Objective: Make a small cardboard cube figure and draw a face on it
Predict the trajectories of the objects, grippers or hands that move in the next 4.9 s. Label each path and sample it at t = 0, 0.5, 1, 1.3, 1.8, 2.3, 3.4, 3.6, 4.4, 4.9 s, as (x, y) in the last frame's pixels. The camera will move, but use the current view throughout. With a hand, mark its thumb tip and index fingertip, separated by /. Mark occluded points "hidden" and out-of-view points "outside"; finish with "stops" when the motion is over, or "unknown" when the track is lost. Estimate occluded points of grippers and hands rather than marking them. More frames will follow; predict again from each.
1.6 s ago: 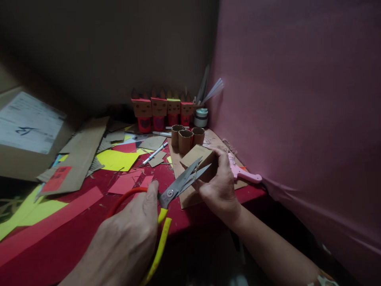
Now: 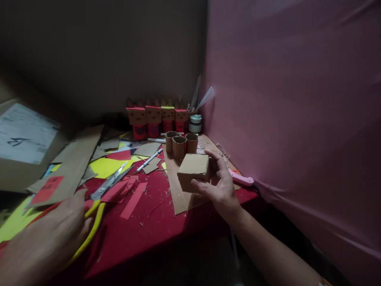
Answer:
scissors with red and yellow handles: (113, 206) (90, 204) stops
small cardboard cube: (194, 172) (188, 177) (185, 181) (185, 182) (187, 183) (184, 184) (184, 181) (186, 181) (185, 185) (186, 189)
right hand: (190, 182)/(204, 152) (188, 191)/(195, 157) (190, 199)/(190, 188) (196, 192)/(193, 186) (189, 204)/(194, 168) (188, 205)/(189, 169) (188, 199)/(194, 197) (188, 202)/(194, 190) (188, 204)/(191, 174) (190, 209)/(192, 171)

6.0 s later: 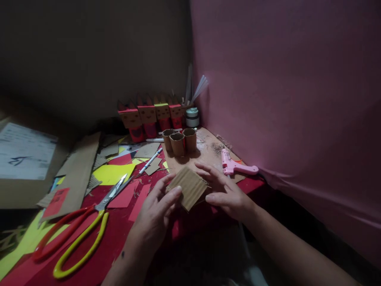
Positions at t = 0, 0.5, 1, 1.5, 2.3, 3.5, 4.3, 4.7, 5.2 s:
small cardboard cube: (188, 188) (188, 187) (192, 185) (187, 182) (194, 179) (184, 183) (161, 157) (161, 153) (158, 151)
left hand: (182, 183)/(176, 174) (182, 185)/(186, 177) (189, 197)/(170, 166) (190, 193)/(187, 166) (182, 169)/(184, 173) (166, 163)/(167, 172) (157, 160)/(168, 149) (146, 154)/(160, 148) (139, 151)/(160, 149)
right hand: (204, 201)/(196, 165) (195, 215)/(193, 168) (198, 200)/(195, 170) (198, 197)/(194, 161) (196, 181)/(199, 160) (187, 179)/(190, 167) (183, 144)/(187, 148) (179, 148)/(187, 151) (172, 144)/(183, 149)

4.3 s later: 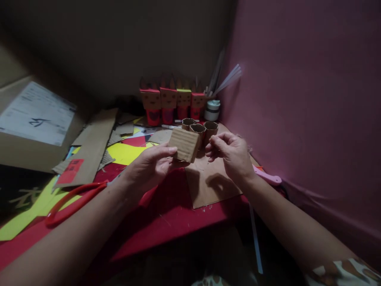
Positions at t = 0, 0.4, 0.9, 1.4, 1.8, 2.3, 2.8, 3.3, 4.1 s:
small cardboard cube: (184, 146) (183, 142) (180, 139) (181, 140) (185, 143) (182, 143) (188, 147) stops
left hand: (181, 149)/(192, 139) (168, 140)/(182, 137) (160, 135)/(182, 138) (165, 140)/(185, 139) (171, 140)/(192, 147) (188, 156)/(177, 138) (187, 167)/(177, 133) (188, 159)/(180, 138) (177, 148)/(175, 153)
right hand: (210, 137)/(212, 142) (205, 141)/(211, 146) (199, 135)/(208, 143) (202, 137)/(202, 141) (188, 149)/(193, 132) (192, 153)/(192, 133) (191, 153)/(192, 137) (194, 152)/(197, 132) (192, 151)/(193, 135)

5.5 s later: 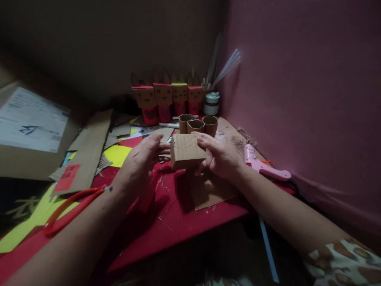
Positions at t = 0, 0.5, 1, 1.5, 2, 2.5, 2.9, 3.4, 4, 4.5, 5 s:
small cardboard cube: (188, 151) (189, 156) (183, 149) (186, 152) (186, 147) (186, 151) (183, 155) (183, 156) (187, 153) (188, 152) (184, 161)
left hand: (160, 133)/(169, 137) (169, 140)/(171, 146) (188, 166)/(179, 137) (193, 170)/(176, 132) (188, 164)/(174, 130) (184, 157)/(174, 131) (164, 141)/(172, 146) (177, 151)/(172, 148) (161, 135)/(162, 139) (181, 153)/(173, 135) (176, 152)/(176, 155)
right hand: (195, 140)/(186, 133) (194, 136)/(184, 146) (188, 169)/(185, 133) (191, 156)/(190, 131) (191, 163)/(191, 125) (191, 164)/(189, 131) (188, 168)/(187, 135) (186, 171)/(184, 136) (194, 159)/(193, 133) (192, 154)/(192, 138) (186, 166)/(184, 144)

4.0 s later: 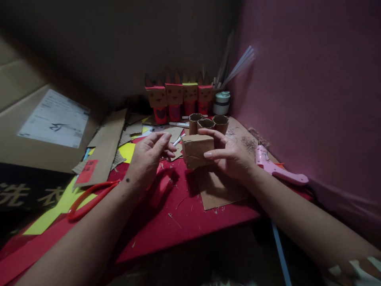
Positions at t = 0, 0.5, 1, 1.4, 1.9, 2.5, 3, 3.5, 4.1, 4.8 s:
small cardboard cube: (198, 151) (198, 150) (194, 159) (198, 152) (198, 153) (197, 152) (197, 153) (206, 157) (216, 162) (240, 153)
left hand: (172, 133)/(172, 137) (191, 151)/(183, 133) (186, 150)/(186, 153) (152, 124)/(156, 137) (181, 145)/(185, 146) (181, 148)/(181, 151) (168, 143)/(168, 149) (176, 142)/(177, 144) (173, 148)/(178, 147) (223, 196)/(224, 169)
right hand: (204, 158)/(203, 132) (203, 153)/(202, 136) (196, 165)/(194, 142) (203, 153)/(199, 142) stops

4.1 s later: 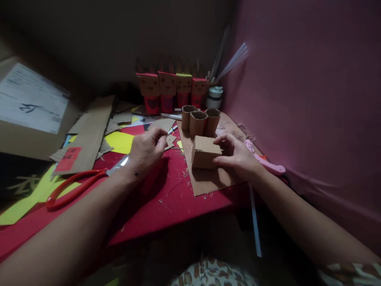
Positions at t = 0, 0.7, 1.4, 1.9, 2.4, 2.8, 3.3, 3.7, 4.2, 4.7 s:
small cardboard cube: (206, 153) (228, 144) (204, 158) (203, 162) stops
left hand: (165, 138)/(169, 138) (212, 185)/(213, 160) (184, 235)/(193, 216) (160, 192)/(166, 185) (166, 187)/(165, 198) (128, 140)/(128, 136) (134, 140)/(134, 134) (119, 133)/(117, 127) (115, 135)/(113, 127) (135, 148)/(137, 141)
right hand: (211, 160)/(216, 143) (236, 148)/(240, 131) (207, 169)/(211, 143) (217, 173)/(218, 143) (231, 175)/(244, 181) (221, 188)/(233, 196) (212, 195)/(224, 206) (29, 279)/(76, 274) (52, 259)/(74, 249) outside/(64, 263)

